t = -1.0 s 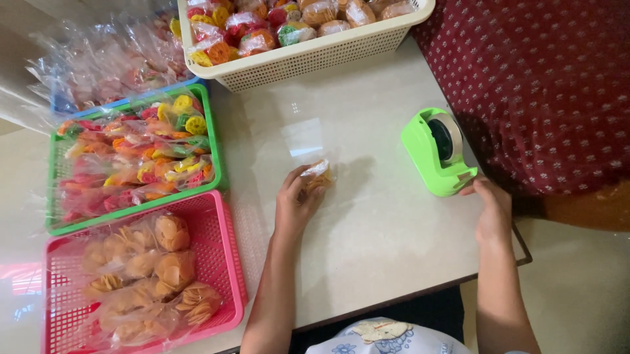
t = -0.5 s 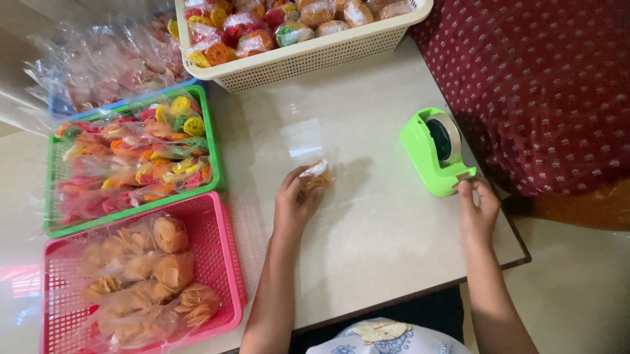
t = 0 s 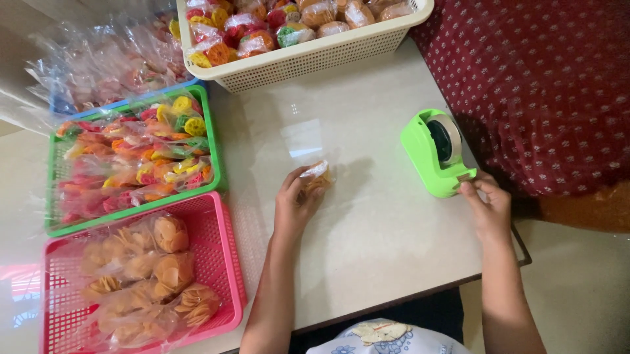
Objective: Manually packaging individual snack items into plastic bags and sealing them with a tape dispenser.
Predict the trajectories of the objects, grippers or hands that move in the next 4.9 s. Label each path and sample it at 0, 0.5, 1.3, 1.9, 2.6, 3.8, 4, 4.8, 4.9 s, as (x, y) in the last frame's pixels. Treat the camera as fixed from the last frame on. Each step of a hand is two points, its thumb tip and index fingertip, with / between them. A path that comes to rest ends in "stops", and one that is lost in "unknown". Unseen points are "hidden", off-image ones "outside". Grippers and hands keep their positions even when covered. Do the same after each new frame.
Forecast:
small clear plastic bag of tan snack chips: (316, 176) (316, 176) (319, 176) (326, 176) (329, 177) (321, 177) (322, 177) stops
left hand: (323, 188)/(318, 176) (324, 190)/(317, 178) (325, 190)/(319, 178) (328, 192)/(325, 186) (331, 193)/(324, 189) (326, 196)/(321, 176) (327, 198)/(321, 177) (330, 201)/(326, 180) (329, 201)/(326, 180)
right hand: (460, 183)/(459, 192) (463, 185)/(461, 191) (430, 214)/(422, 216) (329, 182)/(329, 187) (329, 178)/(330, 187) (330, 181)/(347, 195) stops

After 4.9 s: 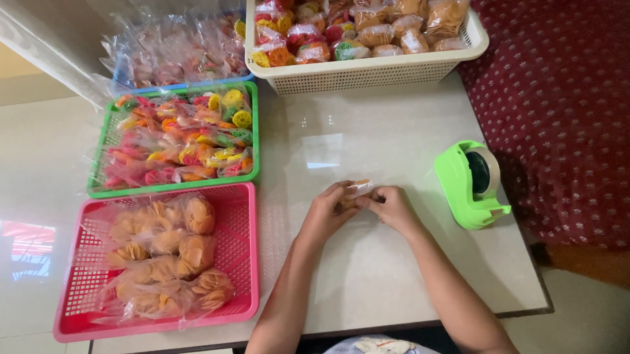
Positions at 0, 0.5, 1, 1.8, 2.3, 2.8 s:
right hand: (356, 198)/(371, 209) (366, 213)/(372, 210) (539, 185)/(532, 187) (494, 189)/(487, 201) (493, 191)/(487, 202) (501, 216)/(495, 227)

